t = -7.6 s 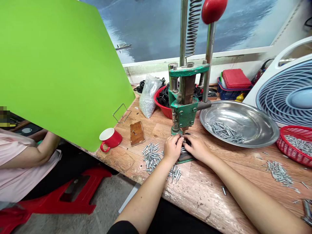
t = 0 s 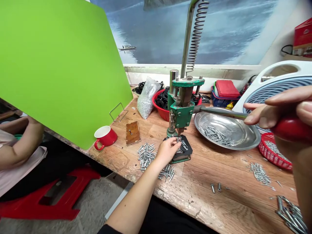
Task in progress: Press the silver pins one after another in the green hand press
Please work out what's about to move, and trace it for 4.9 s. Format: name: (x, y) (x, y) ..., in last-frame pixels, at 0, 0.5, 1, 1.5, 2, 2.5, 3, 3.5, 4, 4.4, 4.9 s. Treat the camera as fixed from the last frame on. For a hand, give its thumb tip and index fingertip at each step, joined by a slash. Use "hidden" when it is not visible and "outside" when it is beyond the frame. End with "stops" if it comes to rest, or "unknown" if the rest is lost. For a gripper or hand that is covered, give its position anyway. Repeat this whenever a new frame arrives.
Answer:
press lever with red knob: (249, 118) (220, 126) (207, 130) (199, 133) (200, 132) (202, 107) (205, 64) stops
short silver sleeve pin: (213, 189) (213, 189) (213, 189) (213, 189) (213, 189) (213, 189) (213, 189) (213, 189) (213, 189) (208, 193) (183, 145)
silver pin: hidden hidden hidden hidden hidden hidden hidden hidden hidden (152, 148) (166, 149)
left hand: (181, 145)/(181, 140) (179, 143)/(182, 140) (180, 141)/(180, 139) (180, 143)/(180, 138) (181, 145)/(180, 139) (164, 144)/(167, 141) (156, 153)/(157, 154) (155, 152)/(156, 152) (153, 154)/(154, 151) (156, 149)/(156, 149) (166, 150)/(167, 146)

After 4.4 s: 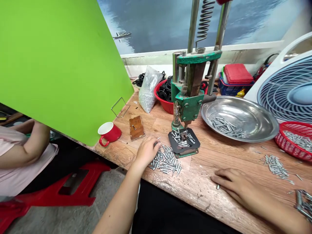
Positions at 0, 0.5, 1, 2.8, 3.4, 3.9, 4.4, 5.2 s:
press lever with red knob: (219, 40) (219, 40) (219, 40) hidden (227, 133) (207, 123) (277, 74) (220, 32)
short silver sleeve pin: (218, 186) (190, 139) hidden hidden hidden hidden hidden hidden
silver pin: (157, 142) (171, 143) (177, 141) (185, 130) (185, 133) (184, 135) (183, 137) (183, 132)
left hand: (161, 144)/(161, 143) (172, 144)/(173, 140) (176, 141)/(178, 138) (185, 133)/(188, 130) (186, 137)/(187, 131) (187, 138)/(187, 130) (163, 149)/(163, 144) (163, 147)/(163, 143)
right hand: (224, 188)/(214, 180) (193, 142)/(189, 140) (186, 137)/(183, 131) unknown

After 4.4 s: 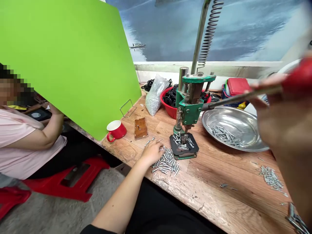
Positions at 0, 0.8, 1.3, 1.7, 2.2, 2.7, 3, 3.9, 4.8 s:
press lever with red knob: (256, 93) (218, 57) stops
short silver sleeve pin: (223, 185) (223, 185) (223, 185) (221, 183) (186, 141) hidden hidden hidden hidden
silver pin: hidden (160, 145) (177, 167) (176, 157) (176, 148) (175, 146) (175, 144) (184, 134) (185, 134)
left hand: (164, 149)/(164, 145) (164, 147)/(164, 143) (178, 170)/(181, 165) (177, 159)/(179, 154) (176, 149)/(177, 145) (175, 147)/(176, 145) (177, 146)/(178, 144) (184, 134)/(185, 132) (184, 135)/(187, 134)
right hand: outside/(283, 46) (186, 134)/(184, 139) (222, 129)/(218, 129) (224, 187)/(220, 185) (188, 145)/(186, 143) (184, 143)/(182, 137) (185, 141)/(180, 135) (185, 141)/(184, 132) (186, 141)/(183, 132)

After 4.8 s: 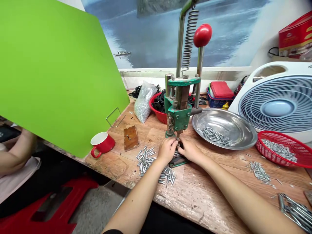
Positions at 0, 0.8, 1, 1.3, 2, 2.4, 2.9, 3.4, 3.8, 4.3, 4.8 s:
press lever with red knob: (199, 65) (201, 68) (205, 81) (211, 105) (221, 145) (216, 145) (215, 145) (196, 132) (205, 141) (216, 66) (199, 67)
silver pin: (177, 140) (177, 141) (178, 141) (178, 141) (178, 141) (177, 141) (177, 142) (178, 144) (180, 147) (182, 151) (186, 161)
left hand: (177, 141)/(179, 140) (176, 142)/(178, 140) (176, 142)/(178, 140) (176, 143)/(178, 141) (177, 143)/(179, 141) (178, 143)/(179, 141) (179, 146)/(177, 140) (180, 146)/(178, 141) (179, 145)/(177, 139) (185, 153)/(184, 149) (190, 171)/(186, 156)
right hand: (179, 147)/(175, 138) outside/(210, 19) unknown

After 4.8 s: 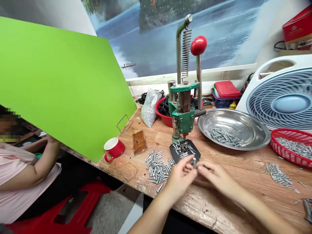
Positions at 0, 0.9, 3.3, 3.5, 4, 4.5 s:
steel bowl of pins: (234, 129) (232, 126) (223, 132) (214, 127) (212, 121) (215, 119)
left hand: (198, 172)/(194, 157) (205, 198)/(208, 189) (172, 114)/(174, 115) (163, 129)/(163, 128) (163, 174)/(163, 164) (161, 170)/(160, 162)
right hand: (200, 166)/(198, 168) (255, 142)/(253, 141) (229, 145)/(228, 143) (219, 141)/(219, 139) (213, 132)/(217, 130) (215, 155)/(215, 150)

